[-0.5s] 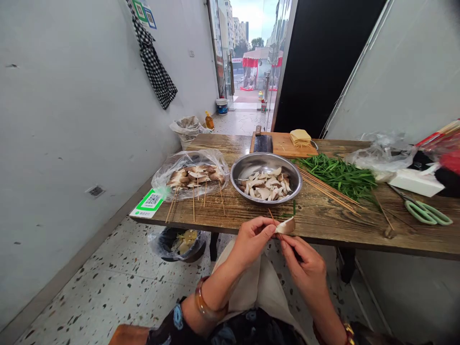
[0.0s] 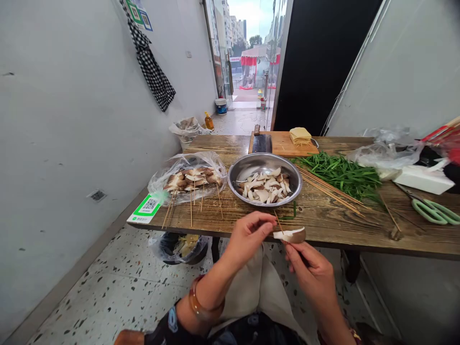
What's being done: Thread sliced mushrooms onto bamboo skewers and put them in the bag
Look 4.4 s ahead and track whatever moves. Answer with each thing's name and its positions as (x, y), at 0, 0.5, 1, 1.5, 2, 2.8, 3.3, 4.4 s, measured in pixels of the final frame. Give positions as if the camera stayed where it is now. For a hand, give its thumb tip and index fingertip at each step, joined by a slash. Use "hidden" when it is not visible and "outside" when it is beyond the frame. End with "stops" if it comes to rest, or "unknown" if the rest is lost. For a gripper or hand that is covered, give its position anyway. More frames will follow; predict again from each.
bamboo skewer: (281, 230) (286, 227) (289, 228) (279, 232) (281, 246) (267, 240) stops
mushroom slice with brown cap and thick stem: (290, 235) (295, 234) (298, 236) (289, 239) (286, 241) (277, 246) (278, 244) (276, 242)
slender mushroom slice with small cap: hidden hidden (248, 179) (269, 209) (275, 232) (247, 216) (249, 218) (256, 224)
left hand: (274, 224)/(277, 222) (247, 187)/(249, 185) (253, 179)/(252, 182) (265, 208)/(261, 207) (272, 234)/(274, 223) (255, 219)/(251, 216) (256, 221)/(251, 219) (263, 228)/(261, 226)
right hand: (287, 248)/(280, 245) (293, 248)/(285, 244) (296, 250)/(287, 247) (287, 254)/(278, 252) (284, 254)/(276, 255) (276, 261)/(269, 264) (277, 259)/(270, 259) (273, 256)/(266, 256)

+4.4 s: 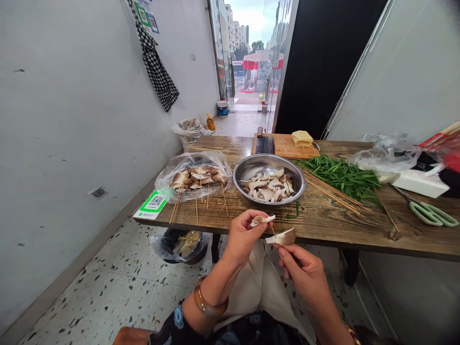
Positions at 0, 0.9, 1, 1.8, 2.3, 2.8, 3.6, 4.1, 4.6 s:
bamboo skewer: (275, 236) (275, 235) (275, 235) (295, 224) (298, 222) (297, 222) (281, 225) (278, 227) (278, 228)
mushroom slice with brown cap and thick stem: (282, 238) (282, 237) (283, 237) (301, 233) (304, 232) (303, 233) (288, 233) stops
slender mushroom slice with small cap: (263, 219) (274, 231) (275, 231) (290, 230) (293, 229) (293, 229) (277, 232) stops
left hand: (269, 223)/(268, 221) (274, 227)/(275, 231) (276, 227)/(276, 232) (266, 191)/(276, 190) (262, 196)/(274, 197) (275, 182)/(272, 181) (277, 204)/(285, 198) (272, 206)/(276, 195) (273, 207)/(266, 205)
right hand: (279, 250)/(272, 251) (280, 254)/(273, 247) (281, 254)/(273, 247) (301, 246)/(294, 240) (305, 245)/(296, 239) (305, 246)/(296, 240) (290, 248)/(280, 241) stops

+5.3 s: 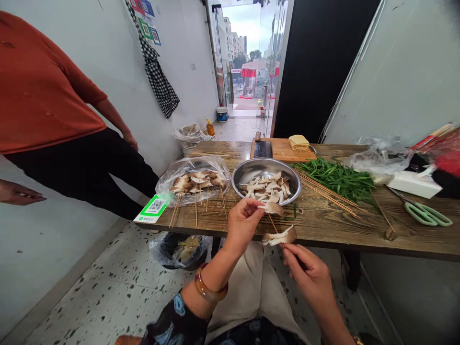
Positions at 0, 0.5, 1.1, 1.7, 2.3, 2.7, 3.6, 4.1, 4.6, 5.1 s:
bamboo skewer: (276, 230) (276, 229) (276, 231) (282, 232) (279, 231) (284, 230) (303, 219) (303, 221) (294, 224) (282, 230)
mushroom slice with brown cap and thick stem: (284, 238) (283, 237) (283, 237) (284, 234) (283, 237) (289, 238) (306, 231) (306, 233) (299, 238) (288, 242)
slender mushroom slice with small cap: (273, 237) (274, 236) (273, 237) (275, 231) (277, 233) (283, 231) (297, 227) (297, 229) (288, 234) (277, 239)
mushroom slice with broad brown cap: (272, 208) (273, 205) (274, 209) (285, 221) (286, 228) (292, 230) (310, 222) (311, 224) (304, 226) (291, 230)
small white-stemmed mushroom slice: hidden hidden hidden hidden hidden hidden hidden (269, 179) (275, 196) (263, 207)
left hand: (266, 209)/(263, 207) (268, 212)/(263, 210) (267, 217)/(265, 217) (274, 224)/(276, 221) (281, 226)/(280, 232) (290, 230)/(287, 234) (273, 203)/(268, 202) (280, 184)/(276, 174) (280, 193)/(280, 185) (265, 209)/(260, 206)
right hand: (285, 252)/(276, 246) (285, 251)/(277, 246) (285, 251)/(276, 247) (285, 245)/(279, 241) (285, 252)/(278, 245) (291, 250)/(283, 245) (309, 242)/(302, 235) (310, 245)/(302, 239) (304, 249)/(294, 244) (292, 254)/(284, 250)

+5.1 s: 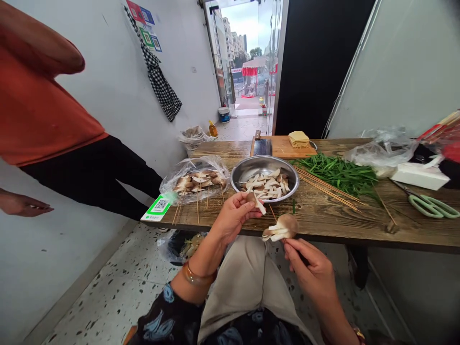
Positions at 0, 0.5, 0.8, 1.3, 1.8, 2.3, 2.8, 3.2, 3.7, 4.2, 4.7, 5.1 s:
bamboo skewer: (277, 224) (263, 228) (262, 228) (261, 228) (259, 230) (261, 236) (259, 235) (259, 236) (267, 233) (291, 220) (297, 218) (290, 219)
mushroom slice with brown cap and thick stem: (282, 236) (269, 239) (269, 239) (268, 240) (266, 243) (264, 242) (262, 240) (262, 241) (270, 239) (294, 230) (299, 229) (293, 230)
slender mushroom slice with small cap: (272, 233) (259, 237) (258, 237) (258, 239) (257, 242) (254, 242) (254, 238) (255, 237) (262, 234) (283, 221) (287, 221) (281, 222)
mushroom slice with broad brown cap: (286, 224) (271, 228) (271, 228) (270, 229) (269, 231) (266, 230) (266, 229) (267, 231) (275, 230) (302, 222) (306, 222) (300, 221)
small white-stemmed mushroom slice: (257, 203) (250, 205) (252, 212) (248, 211) (248, 214) (251, 221) (252, 224) (254, 224) (264, 222) (290, 216) (295, 215) (289, 216)
thin brown and white mushroom slice: hidden hidden hidden hidden hidden hidden hidden hidden hidden hidden (276, 181) (267, 172)
left hand: (258, 204)/(255, 202) (249, 208)/(245, 205) (250, 214)/(251, 211) (247, 212)/(247, 212) (248, 217)/(247, 218) (250, 225)/(249, 227) (249, 221)/(255, 219) (257, 220)/(259, 224) (266, 220)/(266, 223) (274, 187)/(280, 187) (275, 186)/(275, 187) (275, 177)/(270, 179)
right hand: (286, 248)/(279, 244) (274, 251)/(266, 248) (274, 250)/(265, 247) (273, 252)/(265, 249) (272, 253)/(264, 251) (268, 251)/(261, 250) (266, 250)/(260, 247) (266, 251)/(260, 248) (274, 249)/(267, 246) (298, 241)/(292, 236) (301, 241)/(295, 234) (296, 240)/(290, 234)

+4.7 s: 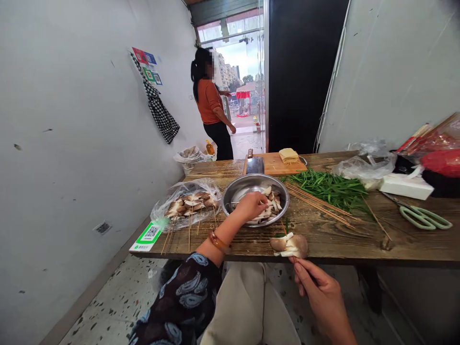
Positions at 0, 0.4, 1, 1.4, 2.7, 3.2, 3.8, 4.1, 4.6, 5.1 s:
bamboo skewer: (289, 241) (282, 242) (269, 246) (256, 252) (282, 232) (285, 222) (282, 221) (280, 224) (267, 237) (254, 248)
mushroom slice with brown cap and thick stem: (292, 253) (286, 254) (273, 259) (260, 266) (285, 242) (285, 229) (284, 226) (282, 231) (269, 247) (257, 259)
slender mushroom slice with small cap: (280, 244) (274, 245) (261, 250) (247, 258) (274, 234) (276, 222) (274, 220) (272, 225) (258, 240) (245, 253)
mushroom slice with broad brown cap: (298, 244) (292, 244) (280, 248) (267, 254) (292, 234) (294, 221) (291, 219) (288, 223) (276, 235) (263, 247)
small white-stemmed mushroom slice: (287, 238) (281, 238) (268, 241) (255, 247) (282, 227) (284, 215) (281, 214) (279, 218) (265, 230) (252, 242)
thin brown and white mushroom slice: (267, 201) (255, 195) (239, 217) (229, 228) (227, 204) hidden hidden hidden hidden hidden
short mushroom slice with brown cap: hidden hidden hidden hidden hidden hidden hidden (250, 198) (248, 210) (239, 225)
left hand: (267, 207)/(266, 207) (262, 200)/(258, 201) (242, 218)/(243, 216) (230, 231)/(232, 227) (232, 207)/(231, 199) (246, 204)/(248, 199) (250, 209)/(250, 211) (257, 201)/(255, 200) (247, 210)/(245, 209) (234, 229)/(234, 228)
right hand: (294, 267)/(289, 259) (290, 267)/(284, 259) (275, 271)/(270, 265) (262, 281)/(257, 275) (285, 255)/(281, 249) (286, 239)/(283, 235) (285, 238)/(281, 233) (284, 238)/(279, 235) (273, 257)/(266, 255) (259, 273)/(254, 269)

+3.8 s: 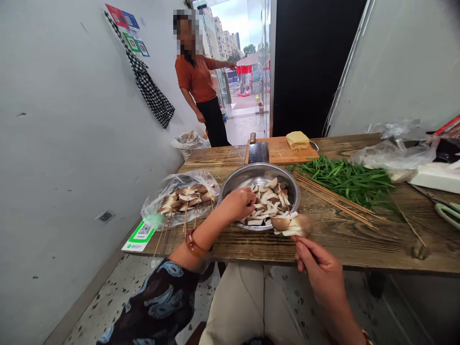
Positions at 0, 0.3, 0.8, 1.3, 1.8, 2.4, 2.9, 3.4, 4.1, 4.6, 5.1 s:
bamboo skewer: (292, 225) (289, 229) (274, 250) (258, 263) (253, 268) (268, 274) (275, 263) (274, 259) (300, 241) (303, 208) (299, 210)
mushroom slice with brown cap and thick stem: (294, 232) (292, 238) (278, 262) (262, 277) (258, 283) (273, 290) (280, 277) (278, 269) (302, 252) (305, 214) (303, 216)
slender mushroom slice with small cap: (282, 224) (279, 230) (263, 253) (247, 268) (244, 275) (258, 278) (265, 268) (266, 261) (290, 243) (294, 208) (292, 209)
mushroom slice with broad brown cap: (303, 223) (300, 228) (286, 247) (270, 262) (266, 268) (282, 275) (288, 266) (288, 260) (314, 244) (313, 209) (311, 210)
small white-stemmed mushroom slice: (291, 217) (288, 222) (273, 241) (256, 254) (252, 261) (267, 264) hidden hidden hidden hidden hidden
short mushroom slice with brown cap: hidden (253, 199) (251, 218) (240, 241) (234, 247) (259, 257) (270, 259) (273, 250) (302, 230) (304, 198) (302, 199)
left hand: (253, 209)/(253, 211) (262, 204)/(259, 201) (250, 219)/(248, 216) (233, 247)/(233, 243) (229, 253)/(229, 249) (252, 261)/(253, 261) (258, 255)/(264, 250) (270, 248)/(274, 248) (271, 223)/(273, 217) (256, 184)/(257, 182) (261, 185)/(257, 186)
right hand: (296, 248)/(290, 240) (295, 248)/(288, 242) (282, 277)/(274, 273) (266, 297)/(259, 288) (263, 304)/(257, 295) (279, 308)/(270, 299) (283, 296)/(274, 288) (284, 291)/(275, 277) (305, 267)/(299, 256) (307, 225)/(300, 219) (307, 227)/(300, 221)

